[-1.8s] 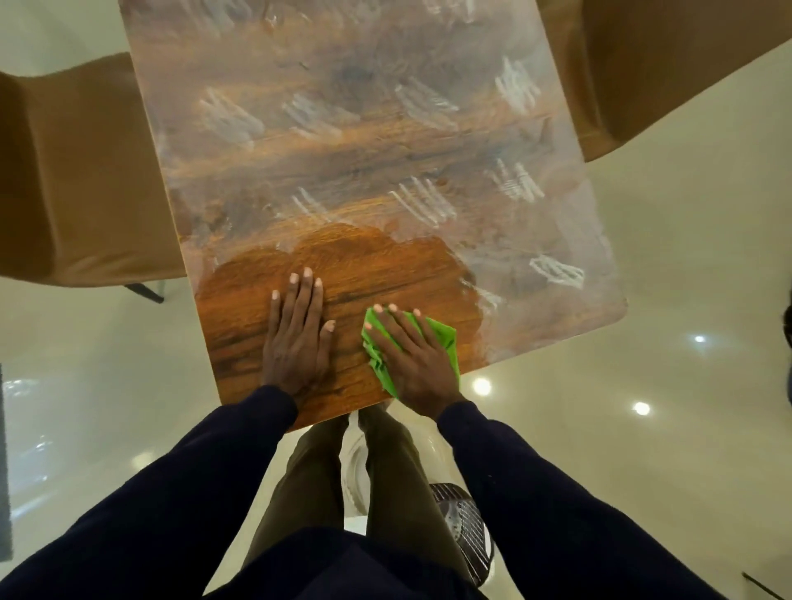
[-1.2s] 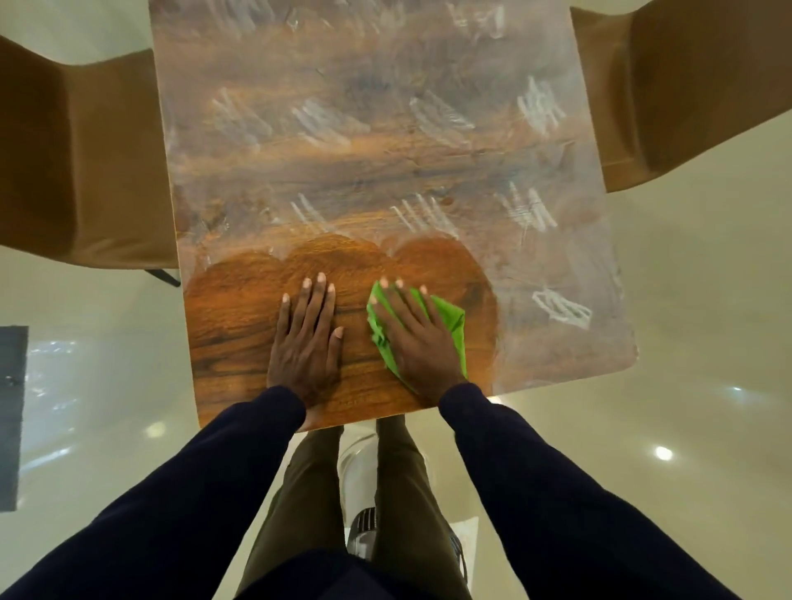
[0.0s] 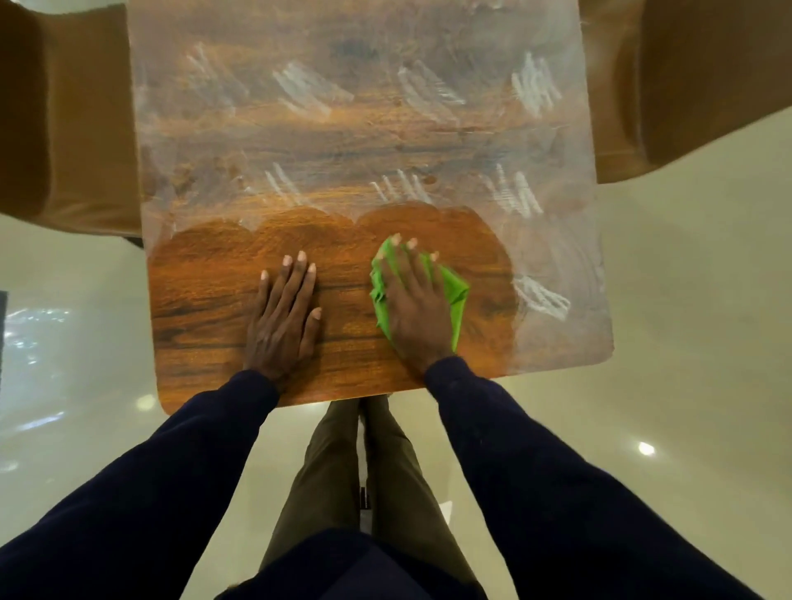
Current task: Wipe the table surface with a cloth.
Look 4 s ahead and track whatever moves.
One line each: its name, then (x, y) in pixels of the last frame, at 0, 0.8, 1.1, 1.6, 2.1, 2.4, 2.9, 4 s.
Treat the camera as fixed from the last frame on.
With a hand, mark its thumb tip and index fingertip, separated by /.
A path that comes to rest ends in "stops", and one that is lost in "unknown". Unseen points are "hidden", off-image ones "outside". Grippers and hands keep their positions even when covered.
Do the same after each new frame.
green cloth: (418, 292) (551, 340) (576, 265) (591, 295) (554, 308) (561, 203) (578, 227) (522, 183)
left hand: (321, 308)/(312, 267) (444, 300)/(429, 263) (444, 300)/(429, 262) (445, 298)/(430, 261) (445, 296)/(427, 260) (443, 298)/(427, 262) (450, 278)/(424, 253) (484, 262)/(446, 250)
right hand: (386, 305)/(391, 265) (533, 331)/(539, 298) (550, 248)/(560, 216) (563, 283)/(564, 248) (519, 325)/(507, 288) (527, 195)/(524, 163) (548, 237)/(534, 207) (512, 209)/(480, 194)

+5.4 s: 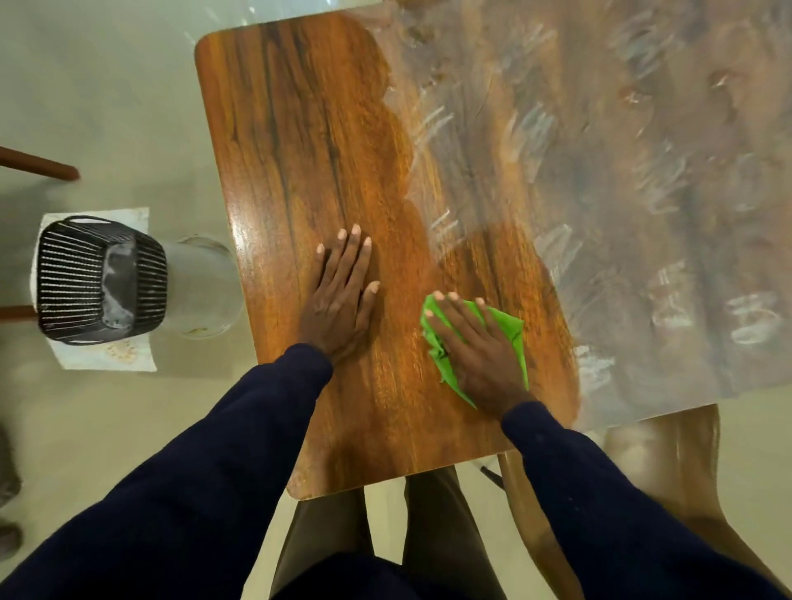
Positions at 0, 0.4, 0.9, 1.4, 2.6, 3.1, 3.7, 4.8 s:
green cloth: (475, 346) (465, 244) (484, 198) (489, 179) (575, 385) (585, 390) (607, 355) (671, 276)
left hand: (367, 279)/(357, 239) (374, 253)/(360, 216) (373, 253)/(358, 216) (372, 253)/(357, 214) (457, 269)/(458, 230) (527, 294)/(532, 257) stops
right hand: (449, 335)/(445, 296) (433, 239)/(438, 202) (456, 182)/(465, 148) (456, 171)/(455, 134) (558, 358)/(576, 328) (550, 371)/(569, 338) (571, 343)/(590, 305) (645, 253)/(661, 219)

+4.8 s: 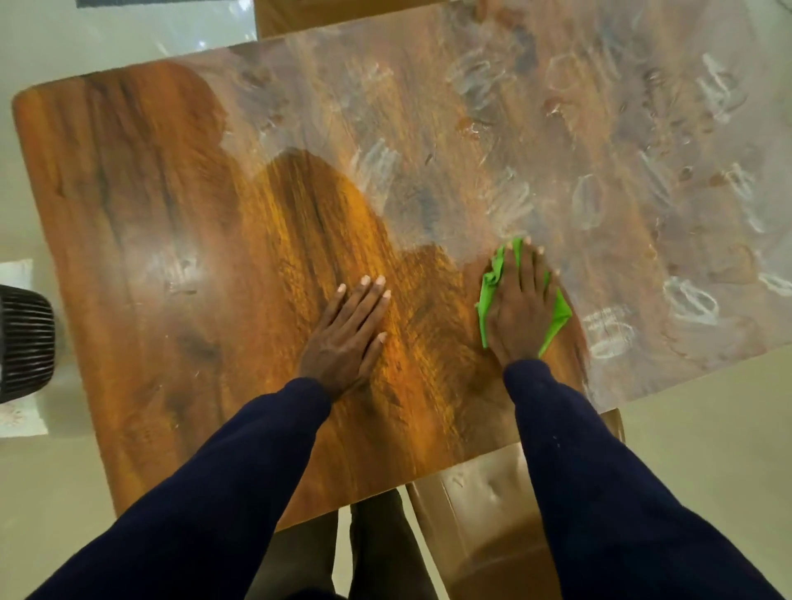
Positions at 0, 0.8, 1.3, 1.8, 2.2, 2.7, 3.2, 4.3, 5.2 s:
green cloth: (521, 299) (444, 241) (445, 221) (487, 295) (459, 308) (594, 340) (648, 357) (578, 316) (575, 230)
left hand: (378, 328)/(379, 290) (324, 259)/(315, 220) (323, 260)/(315, 220) (323, 259)/(315, 220) (333, 266)/(330, 228) (506, 286)/(510, 249) (512, 282)/(512, 244) (499, 268)/(499, 230) (458, 248)/(454, 212)
right hand: (495, 279)/(507, 245) (413, 229)/(425, 194) (417, 203)/(429, 174) (464, 284)/(468, 247) (433, 304)/(446, 270) (580, 316)/(597, 293) (631, 330)/(641, 304) (548, 307)/(549, 271) (543, 210)/(554, 181)

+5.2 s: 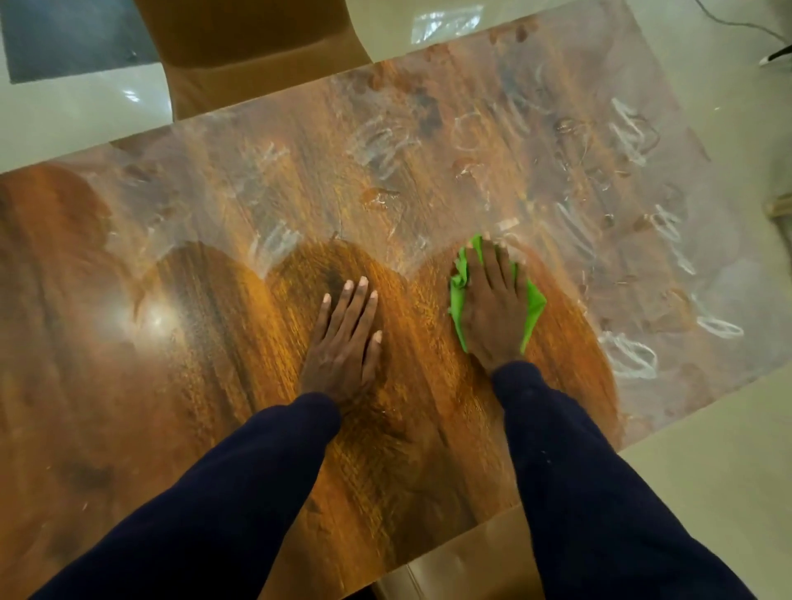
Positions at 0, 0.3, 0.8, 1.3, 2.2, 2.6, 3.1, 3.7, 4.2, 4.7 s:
green cloth: (494, 296) (435, 326) (463, 316) (595, 425) (603, 433) (596, 522) outside outside outside outside
left hand: (370, 329)/(363, 291) (369, 328)/(361, 289) (370, 330)/(361, 292) (413, 344)/(411, 303) (493, 390)/(508, 355) (465, 500)/(482, 454) outside outside outside outside
right hand: (457, 279)/(467, 246) (404, 323)/(397, 283) (430, 308)/(440, 273) (578, 411)/(592, 376) (588, 426)/(599, 385) (611, 537)/(630, 489) outside outside outside outside

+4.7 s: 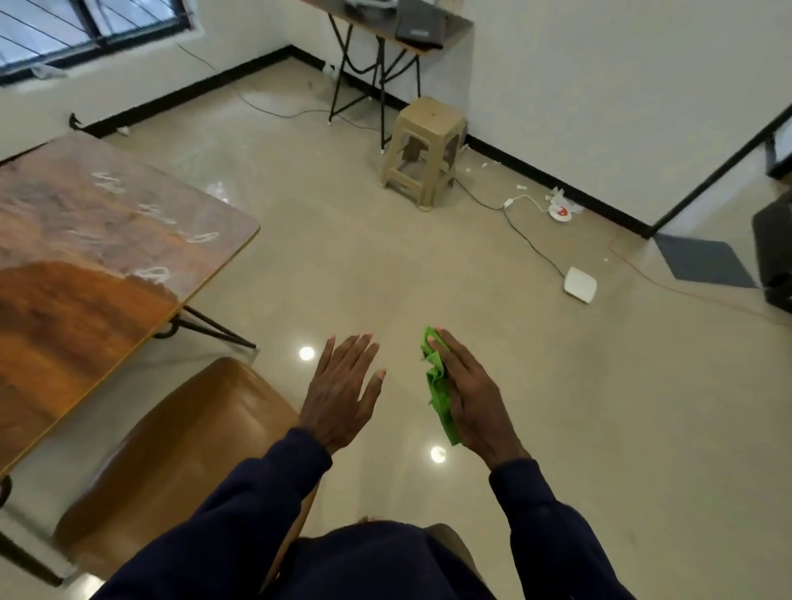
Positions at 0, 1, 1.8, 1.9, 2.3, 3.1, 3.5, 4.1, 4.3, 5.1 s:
green cloth: (441, 384) (283, 233) (177, 256) (172, 259) (199, 255) (150, 267) (193, 251) (231, 220) (200, 205) (175, 215)
left hand: (375, 370)/(371, 346) (235, 275)/(222, 281) (139, 316)/(108, 314) (138, 318)/(106, 316) (127, 320)/(97, 321) (132, 330)/(102, 334) (134, 320)/(104, 323) (166, 273)/(140, 279) (174, 273)/(145, 279) (189, 253)/(165, 270)
right hand: (445, 378)/(435, 334) (279, 232)/(245, 226) (164, 267)/(143, 261) (152, 270)/(136, 265) (190, 272)/(161, 267) (134, 289)/(110, 282) (185, 266)/(157, 265) (220, 235)/(198, 225) (184, 218)/(167, 211) (173, 234)/(145, 229)

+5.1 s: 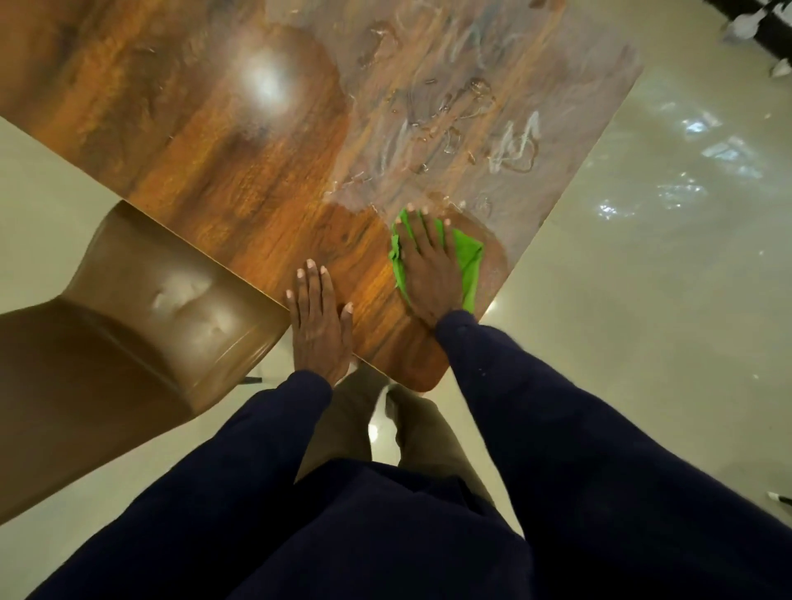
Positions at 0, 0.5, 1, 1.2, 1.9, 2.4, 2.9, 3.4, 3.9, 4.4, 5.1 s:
green cloth: (434, 260) (465, 228) (459, 232) (415, 169) (353, 171) (419, 158) (503, 225) (484, 183) (486, 96) (536, 95) (472, 66)
left hand: (341, 302)/(316, 272) (337, 273)/(307, 247) (341, 260)/(307, 243) (341, 262)/(307, 244) (341, 260)/(306, 243) (340, 262)/(306, 243) (356, 255)/(328, 236) (423, 197)/(397, 177) (426, 198)/(398, 178) (427, 194)/(397, 175) (412, 192)/(382, 173)
right hand: (396, 263)/(398, 225) (439, 224)/(434, 190) (430, 234)/(410, 212) (380, 172)/(367, 148) (324, 183)/(302, 164) (390, 168)/(371, 147) (476, 234)/(458, 212) (468, 198)/(448, 170) (461, 98)/(443, 74) (503, 104)/(481, 81) (446, 75)/(424, 55)

